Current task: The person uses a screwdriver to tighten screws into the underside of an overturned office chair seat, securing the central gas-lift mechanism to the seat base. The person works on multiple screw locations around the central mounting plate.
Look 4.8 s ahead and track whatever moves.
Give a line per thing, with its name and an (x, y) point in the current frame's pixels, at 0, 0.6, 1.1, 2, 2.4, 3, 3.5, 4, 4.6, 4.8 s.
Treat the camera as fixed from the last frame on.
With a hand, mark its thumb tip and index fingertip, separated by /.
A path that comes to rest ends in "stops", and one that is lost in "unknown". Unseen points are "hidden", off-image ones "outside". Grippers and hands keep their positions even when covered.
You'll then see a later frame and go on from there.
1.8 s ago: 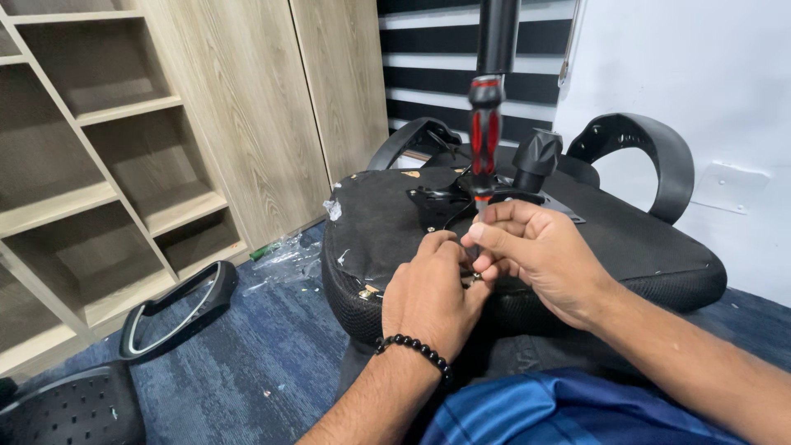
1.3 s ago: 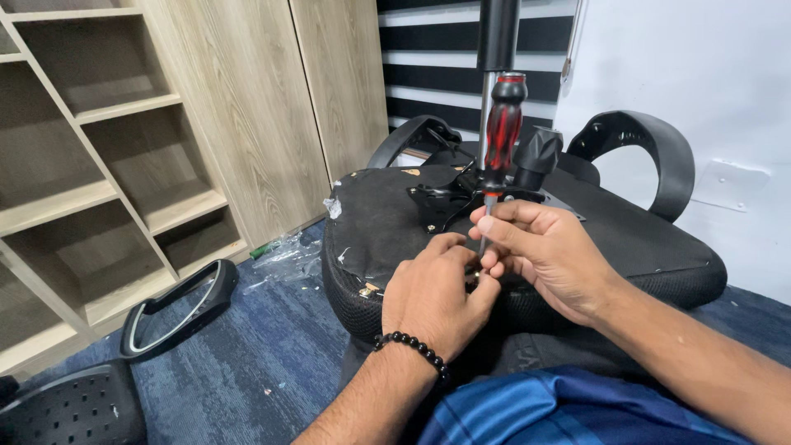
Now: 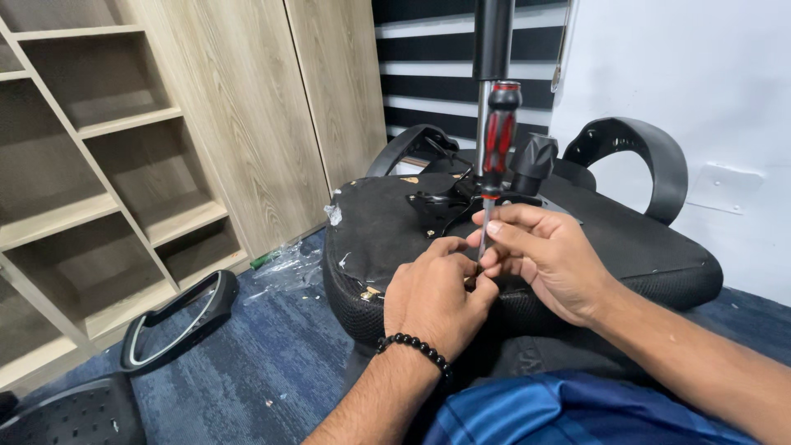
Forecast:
red and black screwdriver: (492, 179) (497, 179) (497, 183) (491, 180) (494, 181) (496, 183) (490, 181) (517, 188) (512, 182) (506, 179)
right hand: (497, 224)/(476, 219) (495, 223)/(474, 223) (489, 228)/(485, 226) (488, 229)/(481, 228) (494, 226)/(474, 228) (496, 225)/(473, 224) (491, 231)/(482, 234) (496, 233)/(473, 234) stops

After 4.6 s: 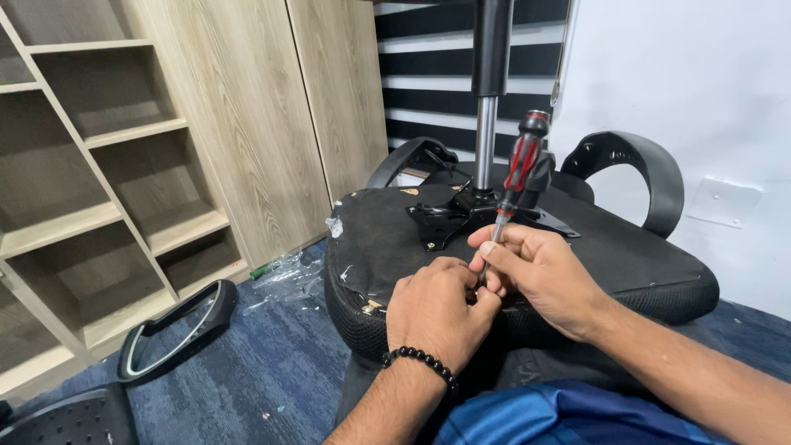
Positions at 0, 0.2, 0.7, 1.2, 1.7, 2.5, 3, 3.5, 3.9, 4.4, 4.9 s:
red and black screwdriver: (509, 199) (504, 196) (475, 196) (498, 195) (485, 197) (501, 198) (491, 198) (500, 196) (500, 199) (513, 200) (501, 200)
right hand: (489, 247)/(472, 245) (484, 249)/(469, 249) (478, 250)/(460, 250) (491, 238)/(470, 242) (488, 245)/(472, 242) (497, 234)/(475, 236) (487, 237)/(482, 244) (489, 238)/(477, 239) (495, 235)/(481, 244) (501, 230)/(484, 237) (487, 238)/(481, 251)

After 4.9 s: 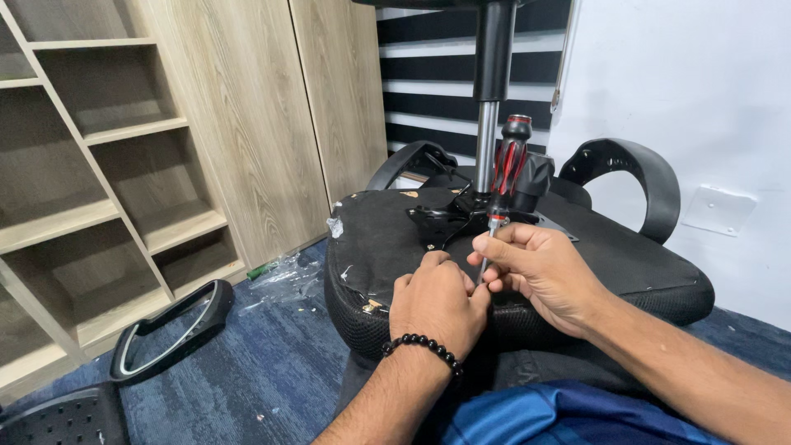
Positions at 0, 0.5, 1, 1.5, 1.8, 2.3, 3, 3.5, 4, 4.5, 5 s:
red and black screwdriver: (501, 203) (484, 202) (499, 203) stops

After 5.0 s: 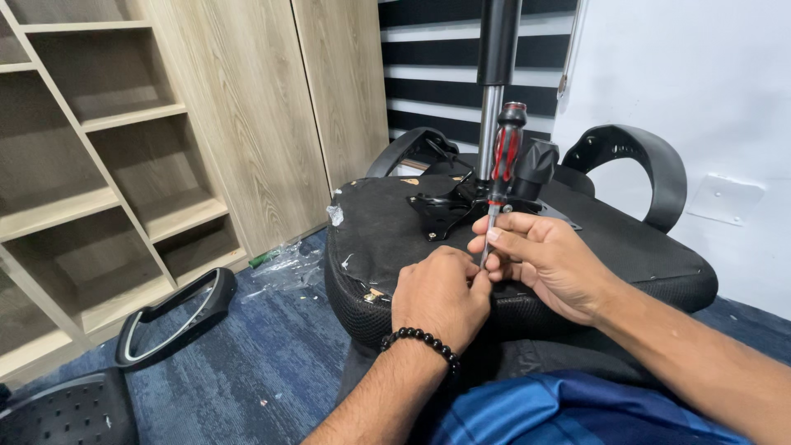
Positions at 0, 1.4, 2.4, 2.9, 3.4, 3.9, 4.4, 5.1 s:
right hand: (495, 230)/(475, 231) (493, 229)/(474, 233) (488, 236)/(472, 239) (484, 236)/(475, 246) (488, 242)/(465, 235) (492, 236)/(473, 241) (483, 239)/(484, 249) (494, 238)/(469, 232)

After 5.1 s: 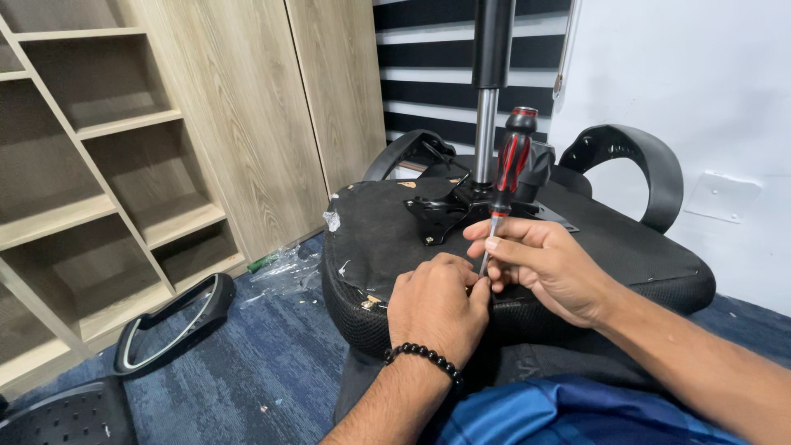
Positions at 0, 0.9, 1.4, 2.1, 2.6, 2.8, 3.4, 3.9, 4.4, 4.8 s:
red and black screwdriver: (503, 194) (486, 195) (494, 193) (487, 193) (485, 192) (490, 193) (486, 193) (486, 194) (502, 193) (488, 193)
right hand: (493, 242)/(468, 236) (480, 247)/(477, 253) (478, 247)/(487, 252) (489, 236)/(470, 236) (491, 240)/(471, 239) (492, 238)/(472, 239) (484, 238)/(474, 244) (482, 240)/(481, 248) (494, 236)/(468, 239) (489, 241)/(471, 243)

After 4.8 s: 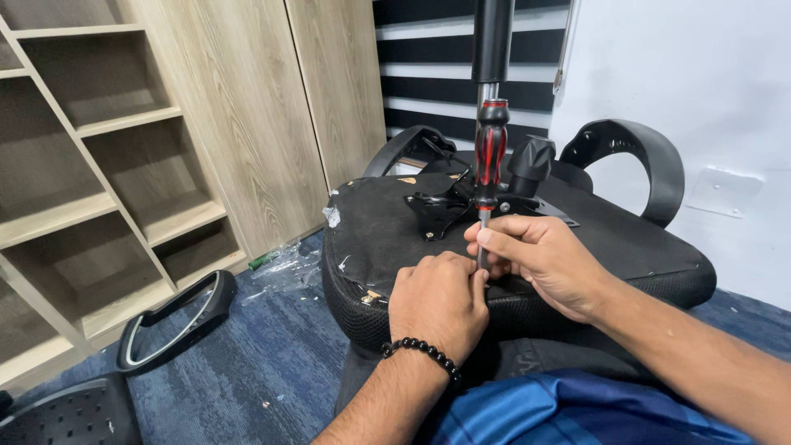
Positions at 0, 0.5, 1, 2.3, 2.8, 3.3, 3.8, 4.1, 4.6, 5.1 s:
red and black screwdriver: (486, 187) (495, 187) (494, 187) (473, 191) (470, 189) (585, 173) (599, 183) (564, 180) (575, 175) (570, 180)
left hand: (484, 274)/(476, 279) (490, 277)/(475, 278) (486, 268)/(476, 266) (483, 278)/(467, 282) (484, 279)/(467, 276) (518, 275)/(491, 260) (565, 310)/(552, 264) (553, 324)/(534, 268) (540, 252)/(519, 220) (507, 257)/(446, 219)
right hand: (487, 235)/(470, 238) (480, 235)/(483, 246) (488, 225)/(481, 238) (446, 130)/(456, 192) (485, 146)/(460, 191) (606, 130)/(573, 169) (594, 154)/(581, 170) (549, 165)/(542, 182) (554, 161)/(547, 176) (553, 165)/(544, 183)

